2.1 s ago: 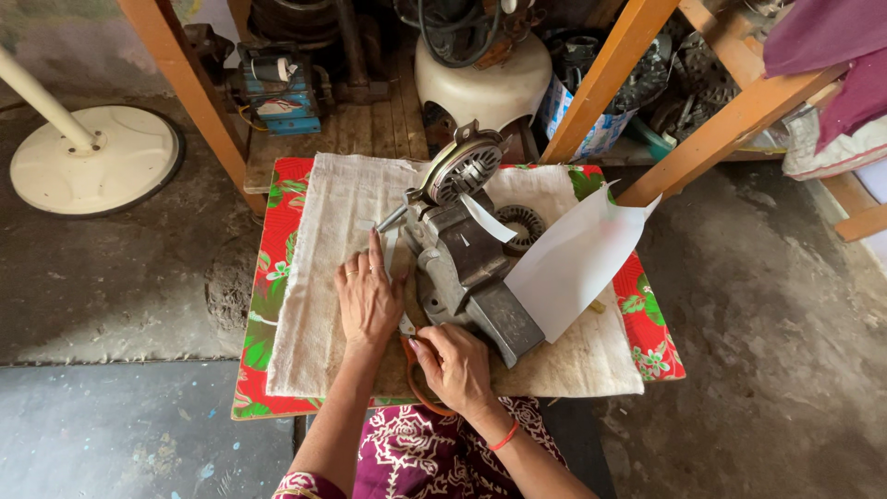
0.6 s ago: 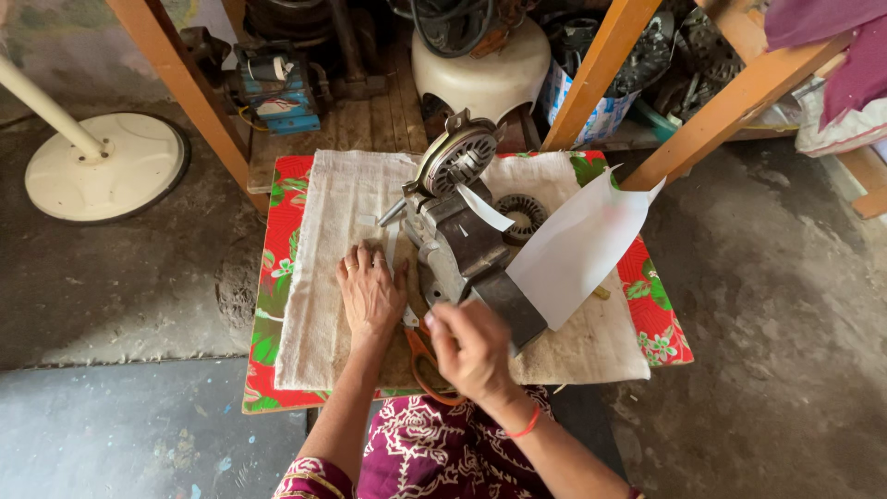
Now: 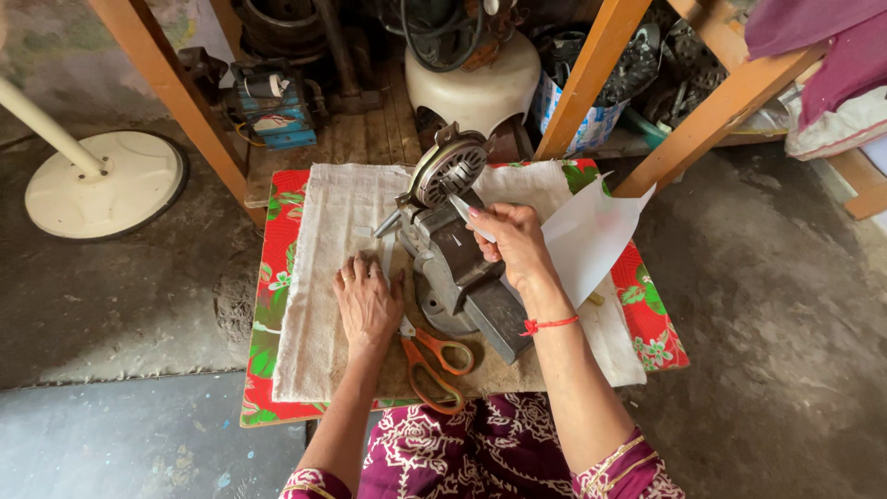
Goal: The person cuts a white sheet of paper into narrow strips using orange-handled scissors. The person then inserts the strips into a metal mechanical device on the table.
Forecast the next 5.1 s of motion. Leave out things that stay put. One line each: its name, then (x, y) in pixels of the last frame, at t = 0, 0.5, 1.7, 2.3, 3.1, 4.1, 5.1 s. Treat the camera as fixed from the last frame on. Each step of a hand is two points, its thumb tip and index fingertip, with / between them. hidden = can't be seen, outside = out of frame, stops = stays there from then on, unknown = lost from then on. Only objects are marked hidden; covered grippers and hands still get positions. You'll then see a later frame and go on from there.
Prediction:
large white paper sheet: (593, 238) (593, 238) (578, 251) (632, 177) (506, 230) (439, 249) (542, 256)
narrow creased white paper strip: (468, 216) (468, 214) (446, 302) (446, 311) (433, 317) (428, 323) (433, 279)
left hand: (399, 273)/(371, 255) (399, 270)/(371, 255) (442, 300)/(443, 299) (439, 307)/(442, 307) (423, 326)/(423, 325) (419, 326)/(425, 328) (416, 288)/(417, 279)
right hand: (473, 213)/(476, 230) (478, 216)/(487, 233) (559, 288)/(573, 291) (570, 273)/(581, 265) (524, 329)/(528, 318) (508, 333)/(509, 318) (496, 300)/(496, 282)

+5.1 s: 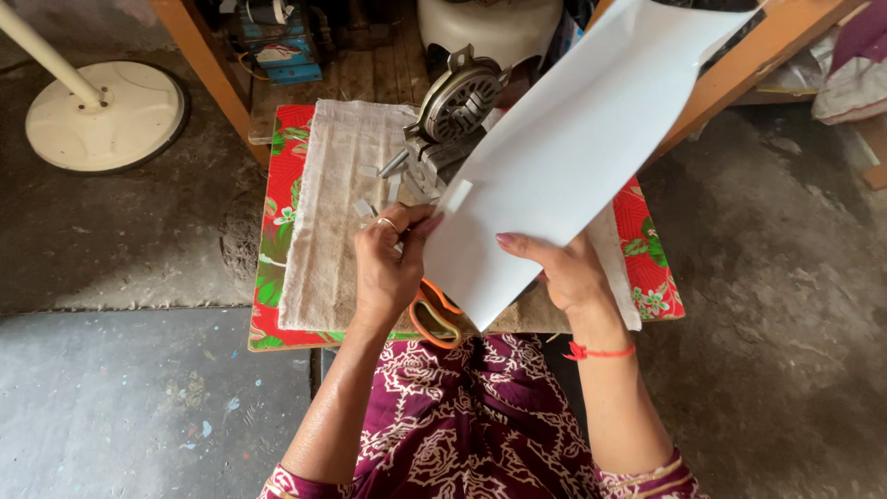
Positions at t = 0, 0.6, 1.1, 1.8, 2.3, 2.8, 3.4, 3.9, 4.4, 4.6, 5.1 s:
large white paper sheet: (575, 152) (579, 194) (594, 205) (588, 178) (567, 174) (560, 172) (562, 167) (544, 155) (474, 144) stops
orange-handled scissors: (430, 301) (430, 301) (430, 301) (430, 301) (430, 301) (430, 301) (430, 301) (430, 301) (417, 287) (416, 287) (413, 308)
narrow creased white paper strip: (446, 213) (441, 229) (441, 229) (446, 231) (437, 228) (434, 227) (430, 230) (414, 233) (352, 225) stops
left hand: (429, 221)/(431, 212) (429, 235)/(431, 238) (438, 238)/(443, 253) (443, 245)/(448, 253) (439, 238)/(443, 252) (437, 238)/(441, 249) (434, 240)/(439, 251) (418, 248)/(425, 256) (360, 235)/(364, 243) stops
right hand: (509, 237)/(510, 221) (514, 230)/(527, 221) (500, 239)/(513, 226) (465, 268)/(469, 251) (458, 266)/(466, 248) (455, 263)/(465, 245) (452, 265)/(461, 245) (437, 264)/(447, 242) (432, 309)/(439, 286) (427, 324)/(430, 292) (430, 327)/(429, 304)

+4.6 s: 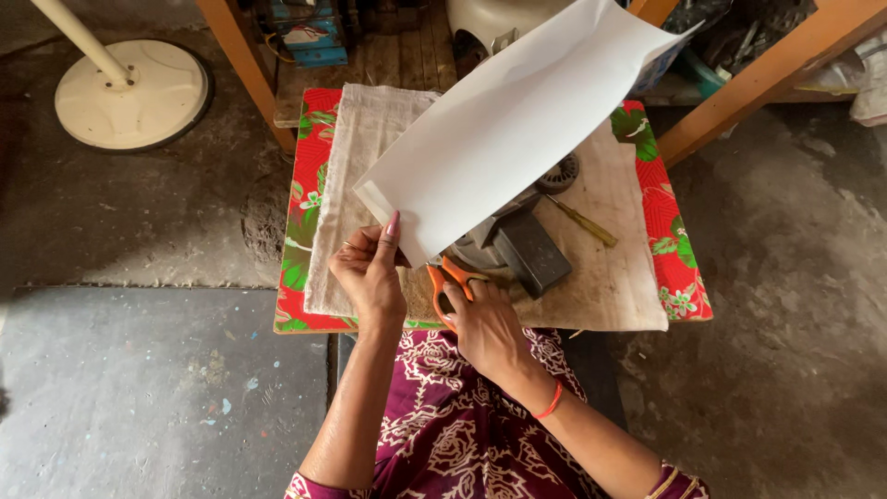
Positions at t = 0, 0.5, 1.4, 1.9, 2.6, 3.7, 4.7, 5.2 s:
large white paper sheet: (506, 132) (506, 138) (512, 111) (529, 116) (530, 119) (530, 117) (521, 109) (539, 108)
orange-handled scissors: (443, 276) (441, 296) (492, 332) (467, 292) (469, 291) (471, 295) (467, 297) (464, 292)
narrow creased white paper strip: (384, 211) (383, 212) (387, 187) (394, 186) (395, 188) (392, 188) (386, 185) (394, 187)
left hand: (393, 221)/(399, 232) (389, 221)/(396, 234) (394, 199)/(397, 215) (400, 202)/(404, 218) stops
right hand: (451, 313)/(455, 281) (455, 316)/(454, 293) (528, 390)/(495, 344) (502, 338)/(470, 313) (501, 337)/(474, 313) (492, 336)/(475, 319) (489, 344)/(474, 322) (477, 340)/(467, 314)

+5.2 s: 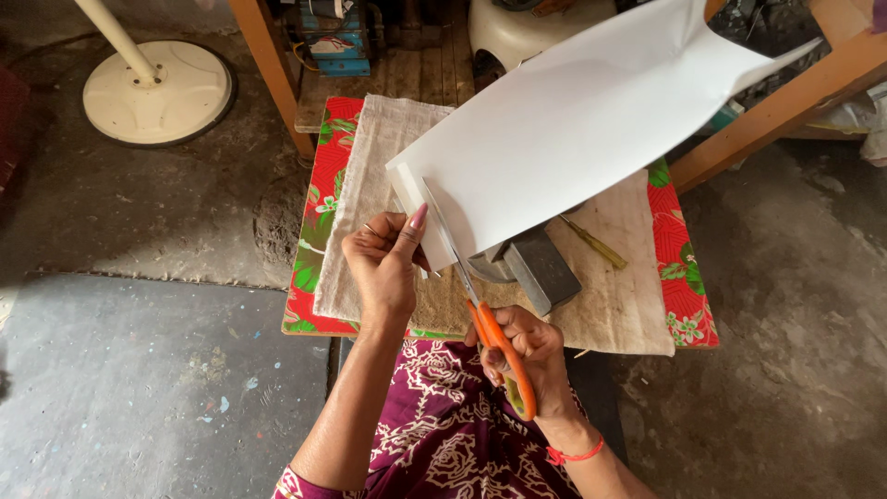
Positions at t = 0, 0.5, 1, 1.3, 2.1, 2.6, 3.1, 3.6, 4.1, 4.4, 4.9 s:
large white paper sheet: (561, 128) (595, 140) (555, 159) (519, 188) (530, 189) (540, 202) (545, 187) (543, 190) (550, 186) (542, 196) (529, 175)
orange-handled scissors: (477, 304) (477, 298) (475, 293) (461, 305) (442, 301) (444, 294) (443, 293) (442, 286) (436, 285) (436, 275) (431, 277)
narrow creased white paper strip: (413, 195) (422, 199) (424, 206) (411, 225) (389, 223) (401, 228) (388, 217) (393, 215) (390, 218) (394, 220) (393, 229)
left hand: (420, 212)/(424, 230) (427, 215)/(430, 234) (430, 224)/(431, 241) (414, 242)/(418, 256) (401, 235)/(405, 242) (410, 240)/(412, 249) (400, 229)/(408, 244) (404, 228)/(409, 235) (403, 231)/(407, 239) (405, 233)/(409, 240) (404, 238)/(408, 248)
right hand: (488, 352)/(478, 325) (488, 346)/(476, 324) (489, 344)/(474, 318) (470, 352)/(466, 335) (451, 340)/(446, 321) (448, 331)/(446, 316) (448, 330)/(450, 317) (443, 322)/(443, 308) (439, 318)/(441, 309) (441, 311)/(439, 299) (432, 302)/(436, 300)

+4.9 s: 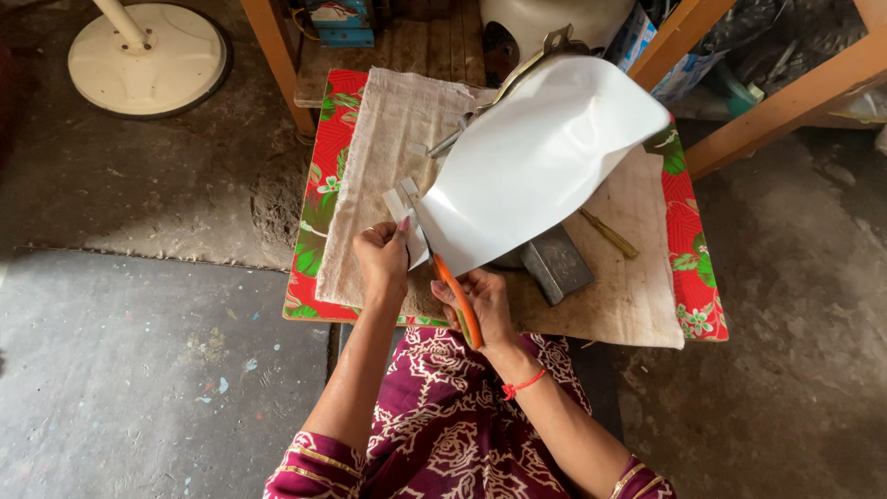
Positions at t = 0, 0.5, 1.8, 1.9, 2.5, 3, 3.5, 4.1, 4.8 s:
large white paper sheet: (541, 155) (537, 152) (593, 172) (594, 172) (597, 185) (612, 120) (368, 145) (404, 156) (412, 150)
orange-handled scissors: (437, 261) (440, 250) (459, 243) (458, 244) (457, 245) (454, 263) (454, 247) (489, 246) (535, 283)
narrow creased white paper strip: (398, 211) (401, 212) (379, 168) (379, 168) (379, 168) (379, 168) hidden hidden hidden
wider flat white paper strip: hidden (414, 236) (402, 188) (362, 174) (421, 229) hidden hidden hidden (445, 263)
left hand: (407, 219)/(411, 230) (408, 219)/(411, 228) (412, 215)/(387, 200) (408, 214)/(392, 209) (428, 209)/(420, 212) (439, 201)/(450, 197) (346, 175)/(342, 176) (380, 200)/(361, 197) (467, 238)/(483, 237)
right hand: (437, 287)/(441, 285) (441, 273)/(441, 281) (485, 249)/(448, 253) (486, 250)/(450, 244) (479, 253)/(448, 251) (479, 262)/(445, 265) (482, 261)/(444, 261) (493, 279)/(485, 261) (547, 333)/(548, 281)

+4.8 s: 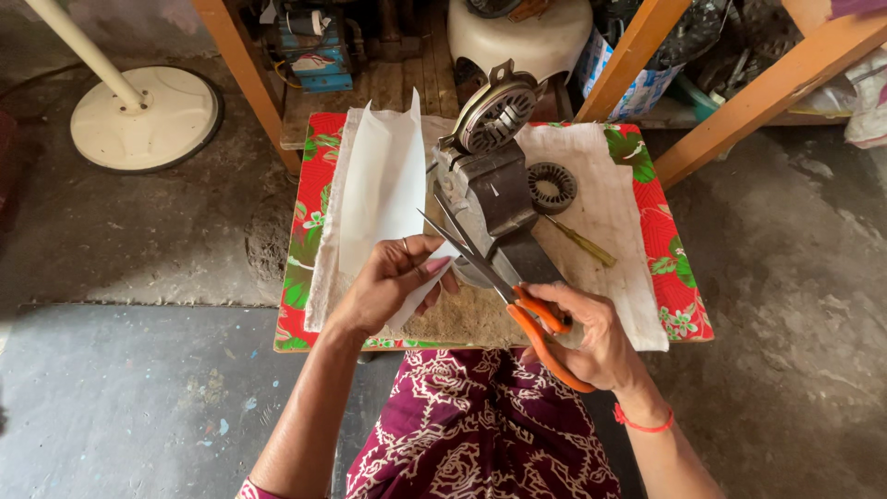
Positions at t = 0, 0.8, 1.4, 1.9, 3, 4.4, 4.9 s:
orange-handled scissors: (510, 295) (506, 296) (510, 298) (511, 300) (507, 291) (568, 271) (578, 266)
wider flat white paper strip: (423, 283) (421, 285) (421, 286) (426, 289) (428, 284) (457, 259) (483, 273)
left hand: (441, 258)/(457, 256) (444, 254)/(447, 279) (447, 256)/(449, 283) (453, 260)/(462, 278) (452, 255)/(464, 271) (453, 241)/(448, 240) (475, 255)/(468, 256)
right hand: (525, 342)/(522, 292) (529, 338)/(517, 287) (529, 345)/(518, 293) (532, 343)/(520, 293) (530, 343)/(519, 289) (574, 273)/(577, 247) (497, 275)/(496, 252)

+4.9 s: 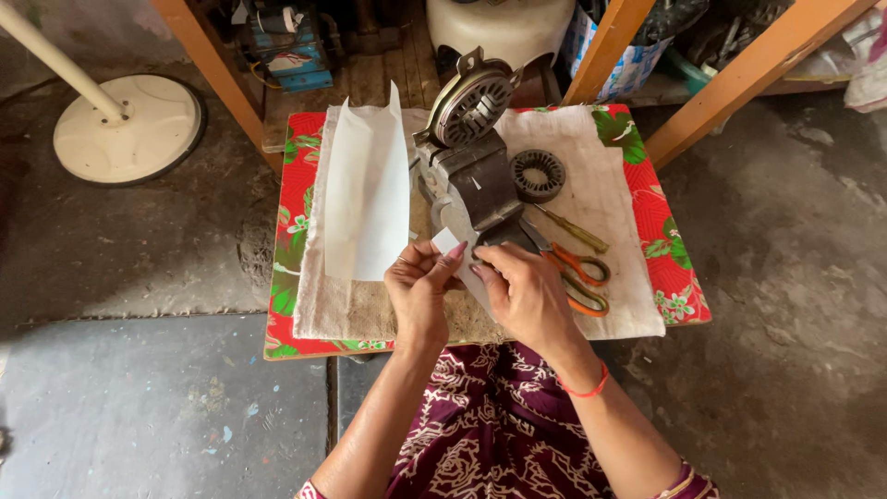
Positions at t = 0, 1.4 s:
left hand: (456, 251)/(448, 252) (443, 256)/(440, 237)

